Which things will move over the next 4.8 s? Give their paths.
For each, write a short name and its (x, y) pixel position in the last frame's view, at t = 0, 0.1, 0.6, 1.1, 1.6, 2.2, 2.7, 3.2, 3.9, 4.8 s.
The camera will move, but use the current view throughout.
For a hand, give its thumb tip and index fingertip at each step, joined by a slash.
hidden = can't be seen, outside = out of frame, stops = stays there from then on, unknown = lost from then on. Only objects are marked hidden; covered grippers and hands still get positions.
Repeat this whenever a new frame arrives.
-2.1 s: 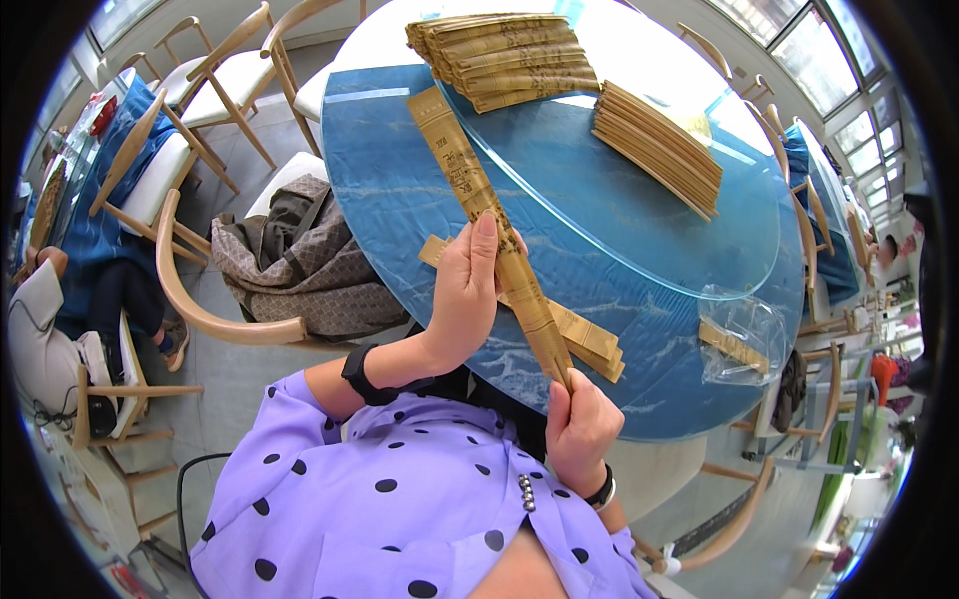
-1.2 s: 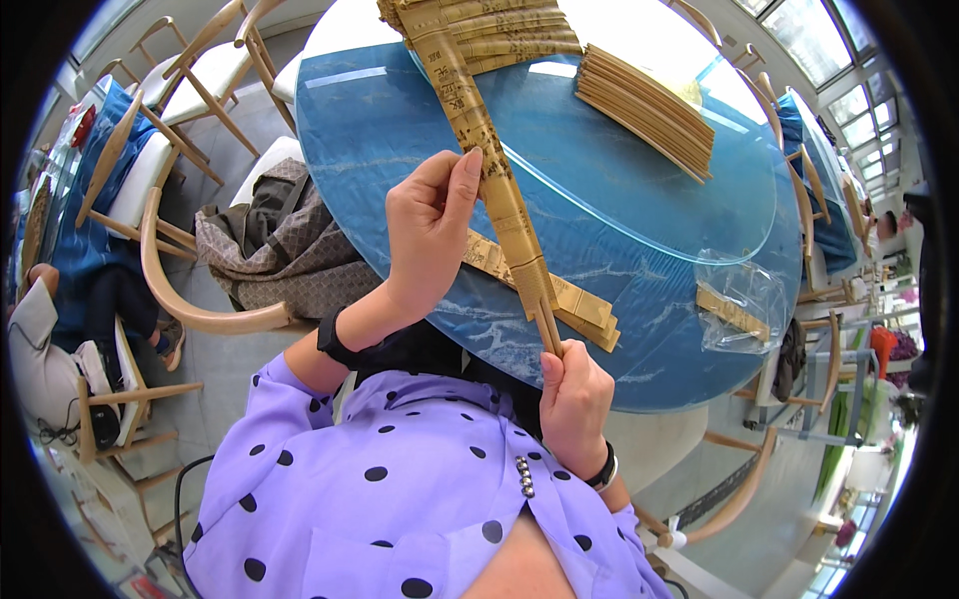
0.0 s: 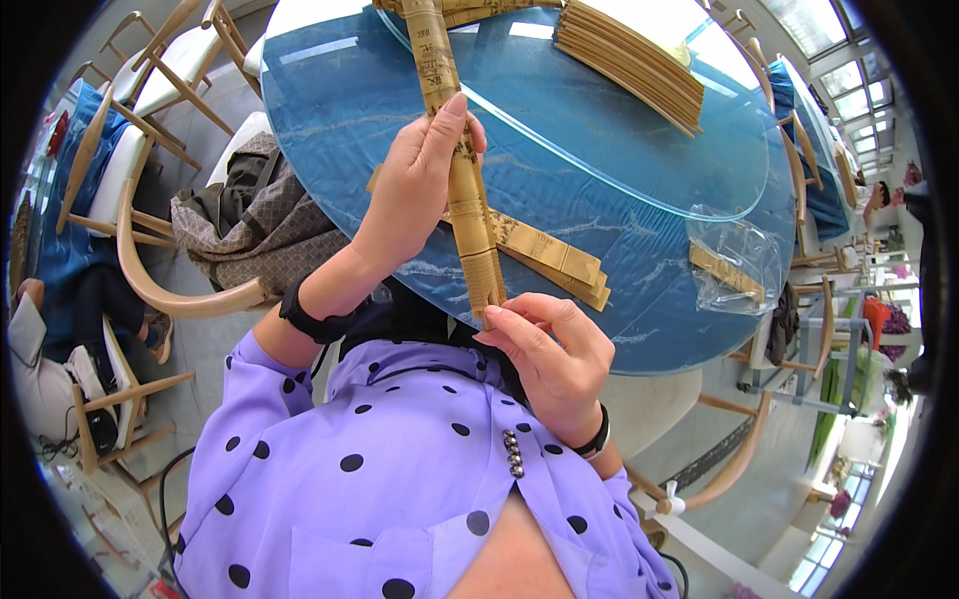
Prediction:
printed gold paper chopstick sleeve: (457, 150) (456, 146) (484, 155) (484, 158) (529, 143) outside hidden hidden hidden hidden
pair of wooden chopsticks: hidden hidden hidden hidden hidden hidden hidden (626, 103) (646, 318) (615, 295)
left hand: (456, 95)/(478, 150) (458, 95)/(476, 151) (494, 134)/(502, 187) (488, 131)/(501, 182) (541, 177)/(536, 174) outside outside (459, 165)/(484, 123) (546, 296)/(528, 268) (552, 288)/(576, 248)
right hand: (482, 336)/(495, 309) (485, 337)/(494, 312) (494, 344)/(498, 329) (476, 333)/(477, 290) (493, 292)/(507, 237) (658, 129)/(662, 115) (639, 99)/(644, 93) (638, 117)/(647, 115) (560, 292)/(564, 276) (587, 285)/(578, 280)

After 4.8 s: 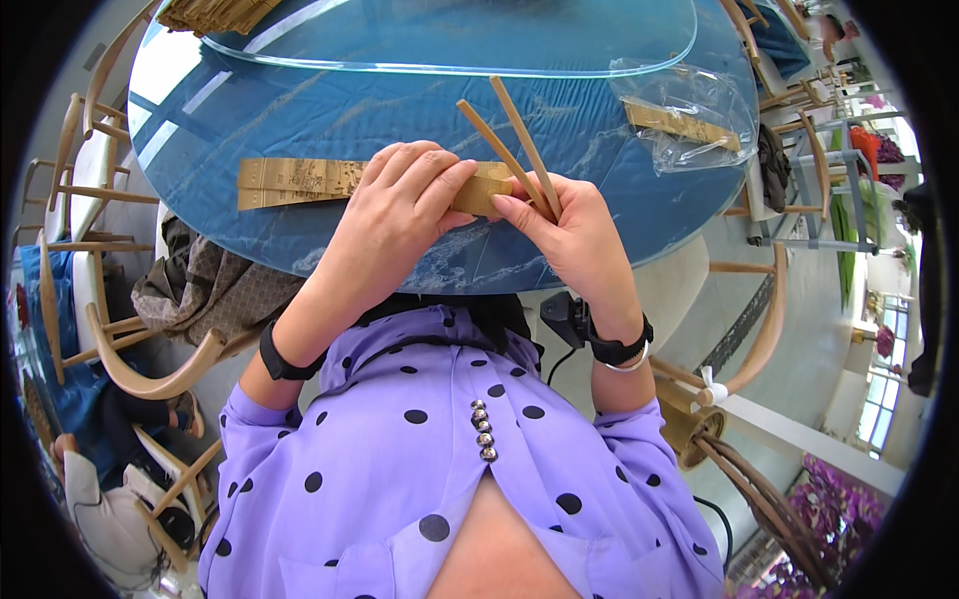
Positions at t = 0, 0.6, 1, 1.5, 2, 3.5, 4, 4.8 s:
printed gold paper chopstick sleeve: (357, 180) (341, 204) (338, 204) (339, 200) (337, 203) (323, 204) (314, 212) (331, 168)
pair of wooden chopsticks: (542, 198) (525, 218) (509, 223) (513, 223) (518, 219) (571, 226) (556, 222) (544, 227)
left hand: (464, 218)/(467, 165) (467, 303)/(475, 198) (465, 312)/(473, 211) (466, 279)/(452, 221) (464, 261)/(449, 221) (456, 233)/(437, 186) (432, 179)/(425, 178) (412, 156)/(394, 122)
right hand: (501, 199)/(494, 196) (475, 251)/(466, 250) (461, 264)/(455, 263) (457, 251)/(467, 249) (464, 243)/(475, 245) (509, 232)/(539, 207) (512, 233)/(544, 209) (472, 228)/(514, 218)

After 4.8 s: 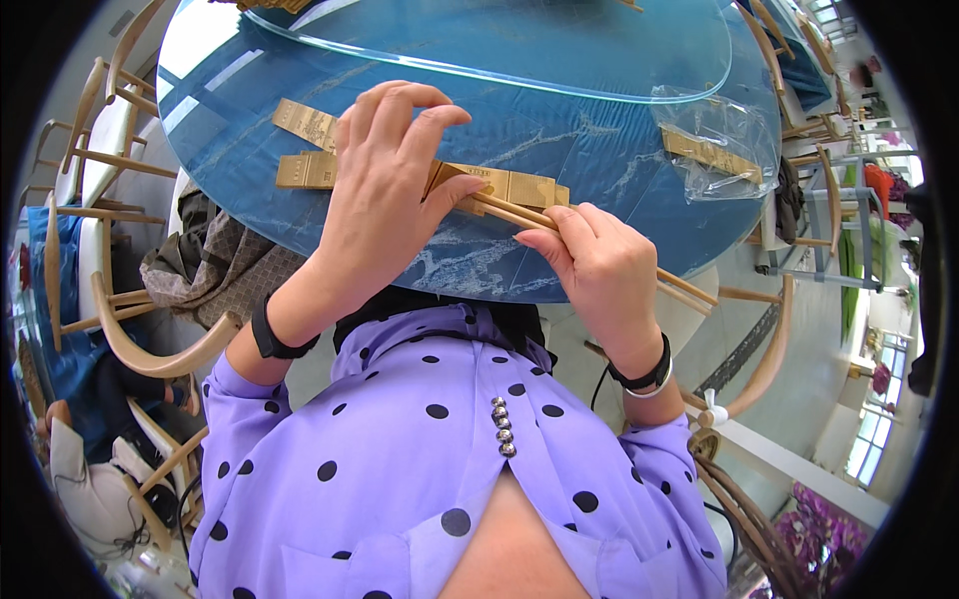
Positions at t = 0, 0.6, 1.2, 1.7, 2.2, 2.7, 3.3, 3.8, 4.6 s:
printed gold paper chopstick sleeve: (382, 159) (360, 131) (251, 112) (261, 103) (288, 79) (283, 97) (278, 59) (304, 84) (275, 88)
pair of wooden chopsticks: (587, 243) (517, 231) (454, 216) (454, 214) (460, 193) (442, 212) (443, 197) (447, 205) (412, 189)
left hand: (469, 158)/(458, 122) (446, 199)/(451, 228) (301, 130)/(355, 139) (349, 157)/(388, 198) (338, 121)/(373, 150) (280, 103)/(338, 104) (289, 92)/(335, 126) (314, 90)/(373, 110) (283, 99)/(333, 120)
right hand: (519, 236)/(559, 231) (479, 233)/(500, 211) (490, 266)/(503, 245) (489, 261)/(503, 242) (490, 250)/(506, 234) (462, 254)/(470, 227) (477, 267)/(493, 268) (471, 264)/(489, 265) (464, 270)/(491, 277)

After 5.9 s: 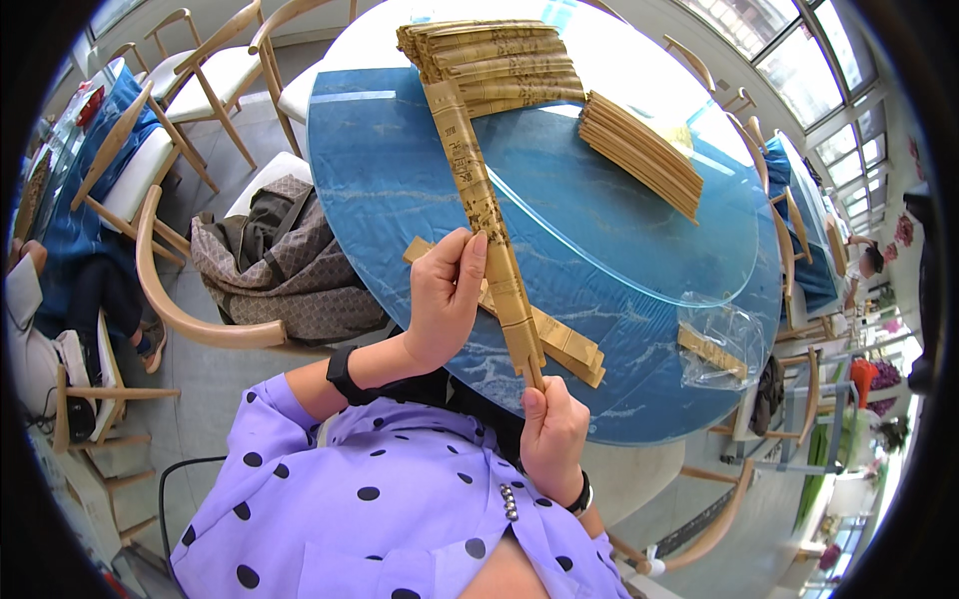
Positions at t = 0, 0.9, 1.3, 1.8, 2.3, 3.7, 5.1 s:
printed gold paper chopstick sleeve: (484, 225) (482, 247) (492, 247) (495, 262) (512, 135) hidden hidden
pair of wooden chopsticks: (512, 314) (486, 292) hidden hidden hidden hidden hidden
left hand: (481, 240)/(475, 275) (490, 212)/(497, 247) (502, 230)/(505, 266) (506, 246)/(508, 279) (514, 163)/(504, 123) (539, 259)/(576, 212) (515, 139)/(514, 123)
right hand: (521, 385)/(531, 394) (497, 395)/(514, 383) (491, 386)/(508, 372) (475, 392)/(487, 370) (558, 350)/(574, 328) (626, 117)/(633, 125) (637, 152)/(650, 139)

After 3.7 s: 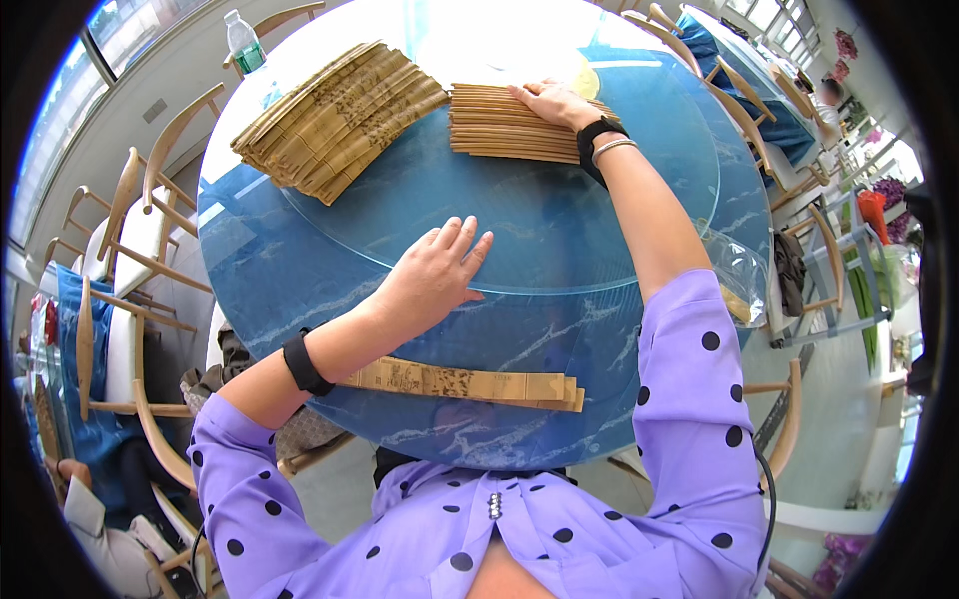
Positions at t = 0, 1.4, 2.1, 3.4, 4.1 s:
pair of wooden chopsticks: hidden hidden (545, 199) (607, 443) (621, 365)
left hand: (474, 298)/(487, 234) (394, 185)/(385, 169) (470, 416)/(472, 402) (531, 422)/(522, 390) (527, 394)/(525, 359)
right hand: (505, 88)/(522, 87) (532, 123)/(542, 97) (535, 205)/(541, 191) (568, 437)/(585, 427) (583, 364)/(593, 360)

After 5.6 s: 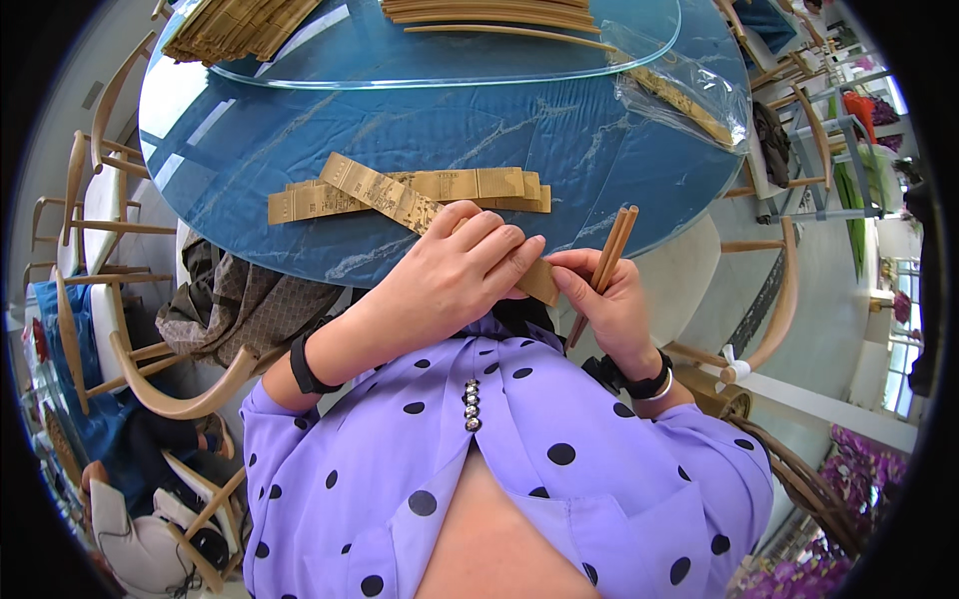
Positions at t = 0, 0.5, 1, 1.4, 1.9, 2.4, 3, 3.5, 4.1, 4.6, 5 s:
printed gold paper chopstick sleeve: (432, 219) (407, 201) (401, 196) (407, 194) (397, 187) (391, 187) (383, 197) (342, 179) (425, 167) stops
printed gold paper chopstick sleeve: (420, 187) (420, 187) (420, 187) (420, 187) (420, 187) (420, 187) (420, 187) (406, 194) (378, 186) (393, 200) (391, 198)
pair of wooden chopsticks: (602, 274) (577, 242) (578, 219) (581, 220) (569, 228) (575, 217) (559, 201) (565, 186) (568, 196) (569, 204) (561, 215)
left hand: (511, 290)/(533, 241) (482, 267)/(509, 207) (498, 251)/(527, 188) (505, 264)/(531, 202) (522, 255)/(530, 208) (512, 233)/(516, 207) (487, 240)/(486, 197) (444, 195)/(441, 149) (470, 228)/(487, 166) (494, 260)/(508, 180) (494, 246)/(496, 191)
right hand: (554, 272)/(540, 257) (528, 258)/(511, 234) (530, 235)/(516, 222) (534, 243)/(522, 239) (525, 236)/(519, 229) (532, 216)/(527, 222) (508, 215)/(523, 224) (512, 193)/(529, 207) (505, 212)/(499, 211) (506, 230)/(500, 230) (506, 235)/(498, 222)

